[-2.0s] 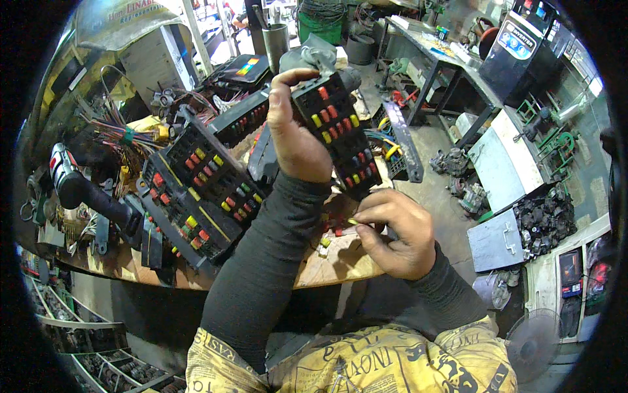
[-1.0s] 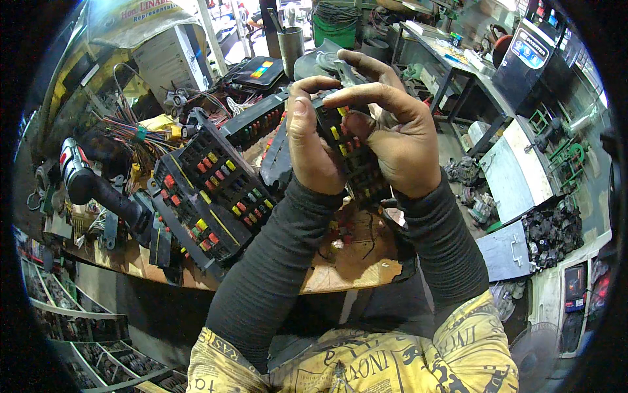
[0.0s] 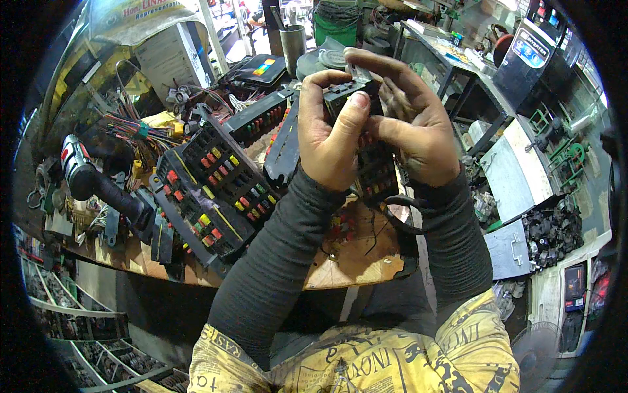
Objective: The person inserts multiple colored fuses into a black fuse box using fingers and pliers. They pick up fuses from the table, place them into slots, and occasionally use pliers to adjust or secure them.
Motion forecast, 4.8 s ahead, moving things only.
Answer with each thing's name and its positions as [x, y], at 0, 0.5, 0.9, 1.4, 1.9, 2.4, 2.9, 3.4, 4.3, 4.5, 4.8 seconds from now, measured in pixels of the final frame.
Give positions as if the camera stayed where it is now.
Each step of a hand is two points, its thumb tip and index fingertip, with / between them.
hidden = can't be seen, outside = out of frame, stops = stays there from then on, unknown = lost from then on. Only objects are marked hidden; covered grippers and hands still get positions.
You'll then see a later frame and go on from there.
red blade fuse: hidden hidden hidden hidden hidden hidden hidden hidden [349, 235] [349, 235] [357, 222]
left hand: [359, 94]/[346, 77] [372, 102]/[358, 82] [376, 98]/[360, 76] [379, 100]/[362, 79] [349, 91]/[356, 80] [328, 89]/[352, 81] [321, 94]/[350, 79] [304, 93]/[347, 84] [343, 77]/[338, 74] [345, 71]/[337, 69] [335, 77]/[342, 77]
right hand: [370, 122]/[349, 58] [372, 97]/[353, 60] [376, 98]/[363, 59] [376, 99]/[367, 58] [367, 104]/[346, 84] [353, 111]/[335, 90] [354, 116]/[334, 85] [341, 119]/[346, 65] [393, 228]/[387, 217] [375, 245]/[368, 231] [364, 241]/[361, 228]

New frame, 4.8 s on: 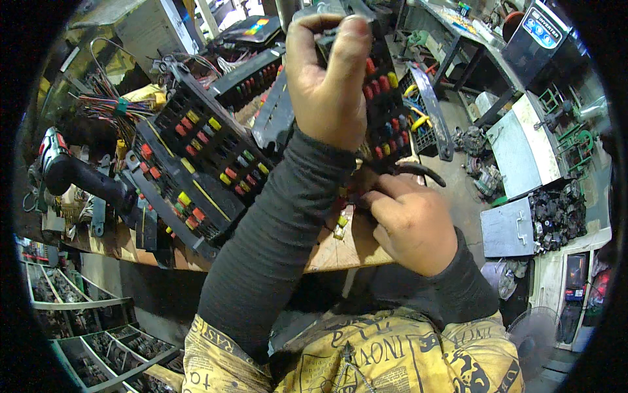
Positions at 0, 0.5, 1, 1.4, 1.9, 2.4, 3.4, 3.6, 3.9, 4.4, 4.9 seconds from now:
black fuse box with yellow stripe: [381, 98] [367, 94] [368, 97] [370, 99] [366, 109] [368, 115] [389, 117] [391, 124] [388, 130] [389, 138] [387, 154]
yellow blade fuse: hidden [346, 51] [346, 53] [348, 52] hidden hidden [378, 58] [378, 58] hidden hidden hidden
red blade fuse: [365, 195] [390, 156] [427, 92] [380, 57] [350, 58] [337, 60] [362, 63] hidden hidden hidden hidden
left hand: [339, 21]/[347, 24] [263, 31]/[335, 23] [270, 29]/[341, 23] [265, 30]/[337, 20] [268, 34]/[335, 17] [271, 30]/[343, 19] [310, 35]/[358, 30] [308, 34]/[359, 27] [303, 46]/[357, 31] [316, 46]/[356, 32] [328, 50]/[353, 31]
right hand: [373, 215]/[369, 201] [378, 203]/[386, 200] [433, 90]/[424, 71] [388, 71]/[392, 54] [362, 58]/[347, 39] [358, 62]/[342, 45] [366, 76]/[342, 42] [362, 75]/[340, 46] [352, 77]/[332, 53] [357, 74]/[333, 54] [361, 73]/[338, 50]

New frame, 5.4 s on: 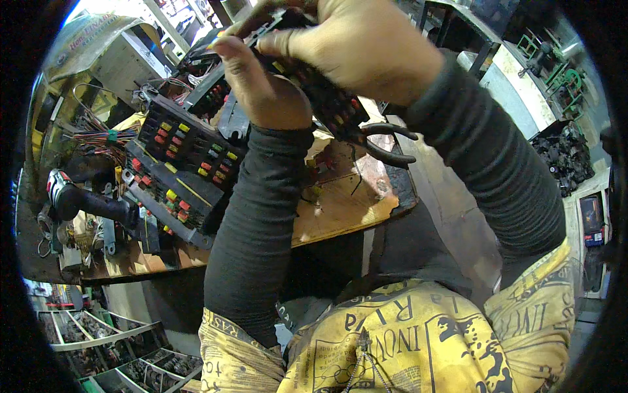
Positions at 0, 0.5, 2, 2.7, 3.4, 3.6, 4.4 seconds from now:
black fuse box with yellow stripe: [316, 84] [293, 89] [283, 73] [295, 86] [285, 93] [286, 90] [304, 89]
needle-nose pliers: [375, 140] [375, 140] [386, 161] [385, 161] [379, 148] [384, 148] [381, 161]
left hand: [200, 51]/[262, 13] [214, 35]/[250, 30] [210, 36]/[240, 28] [206, 46]/[235, 37] [199, 53]/[235, 42] [205, 45]/[243, 35] [270, 37]/[255, 40]
right hand: [271, 39]/[256, 34] [462, 144]/[460, 130] [413, 202]/[422, 167] [411, 218]/[429, 166] [411, 222]/[434, 154] [413, 226]/[441, 158] [407, 197]/[404, 150]

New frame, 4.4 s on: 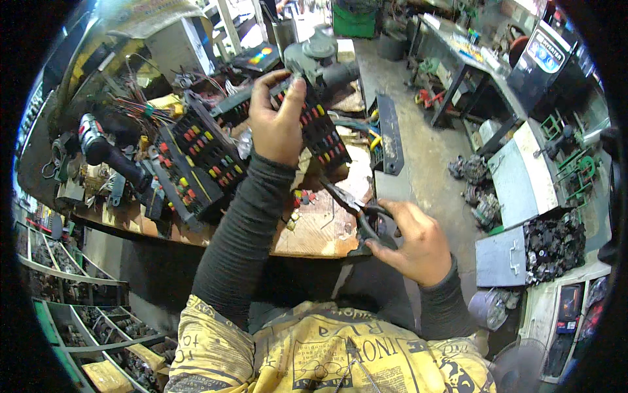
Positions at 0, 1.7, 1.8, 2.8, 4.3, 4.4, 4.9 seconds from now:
black fuse box with yellow stripe: [316, 128] [321, 149] [324, 146] [376, 152] stops
black fuse box with colored fuses: hidden hidden hidden [271, 108] [307, 143] [309, 138] [311, 103]
needle-nose pliers: [356, 208] [376, 275] [377, 275] [375, 267] [377, 274] [377, 273] [396, 261]
left hand: [298, 79]/[287, 76] [275, 141]/[302, 115] [276, 136]/[305, 111] [279, 115]/[253, 99] [301, 168]/[295, 122] [305, 163]/[297, 116] [321, 131]/[292, 83]
right hand: [373, 244]/[382, 204] [369, 288]/[366, 271] [369, 287]/[366, 270] [369, 278]/[363, 261] [372, 283]/[364, 264] [372, 283]/[364, 264] [391, 278]/[384, 258]

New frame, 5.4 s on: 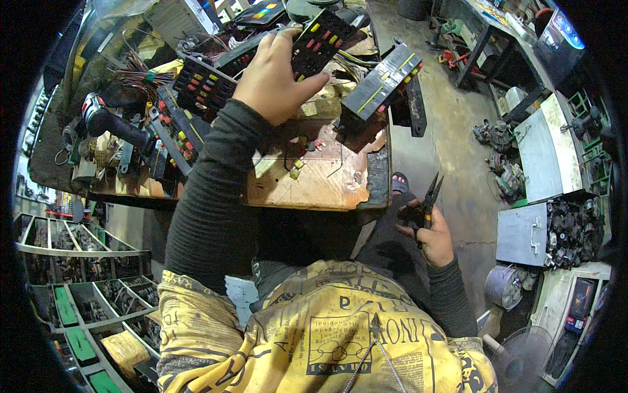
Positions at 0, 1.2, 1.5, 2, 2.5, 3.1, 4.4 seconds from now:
black fuse box with colored fuses: [314, 49] [321, 61] [324, 56] [331, 53] [334, 52] [334, 50] [348, 59]
needle-nose pliers: [426, 208] [464, 114] [421, 57] [386, 18] [384, 19] [371, 18] [424, 57]
left hand: [324, 74]/[294, 30] [327, 52]/[310, 32] [331, 51]/[312, 29] [340, 49]/[312, 29] [343, 49]/[314, 31] [344, 49]/[304, 26] [353, 58]/[323, 33]
right hand: [417, 235]/[411, 202] [462, 147]/[445, 103] [453, 80]/[446, 59] [432, 42]/[426, 27] [432, 40]/[423, 20] [409, 44]/[416, 42] [460, 83]/[451, 67]

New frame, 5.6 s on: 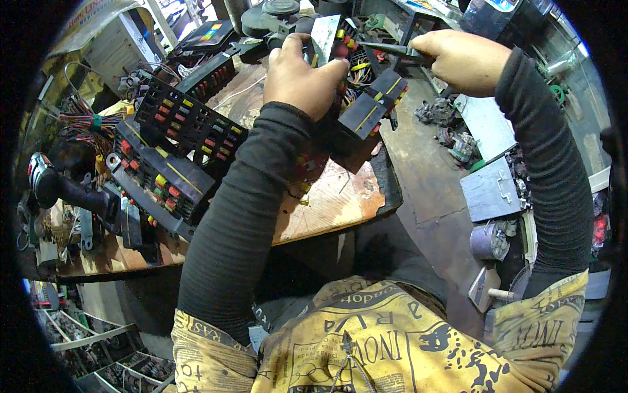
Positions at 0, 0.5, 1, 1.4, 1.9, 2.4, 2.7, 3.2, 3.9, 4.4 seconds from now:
black fuse box with colored fuses: [330, 61] [326, 60] [330, 70] [327, 76] [314, 66] [337, 77] [347, 86] [354, 84] [361, 85] [363, 85]
needle-nose pliers: [400, 50] [386, 38] [386, 59] [397, 72] [372, 63] [400, 78] [403, 95] [407, 85] stops
left hand: [339, 62]/[303, 39] [340, 64]/[303, 36] [339, 78]/[312, 46] [339, 78]/[318, 61] [328, 45]/[304, 52] [360, 72]/[319, 58] [365, 87]/[330, 60] [358, 103]/[343, 42] [369, 111]/[351, 41] [363, 117]/[353, 42]
right hand: [436, 61]/[423, 57] [427, 53]/[419, 57] [414, 83]/[404, 79] [410, 96]/[406, 100] [377, 82]/[369, 85] [416, 99]/[399, 96] [419, 113]/[406, 115] [430, 104]/[407, 98] [423, 96]/[411, 96] [412, 97]/[414, 102]

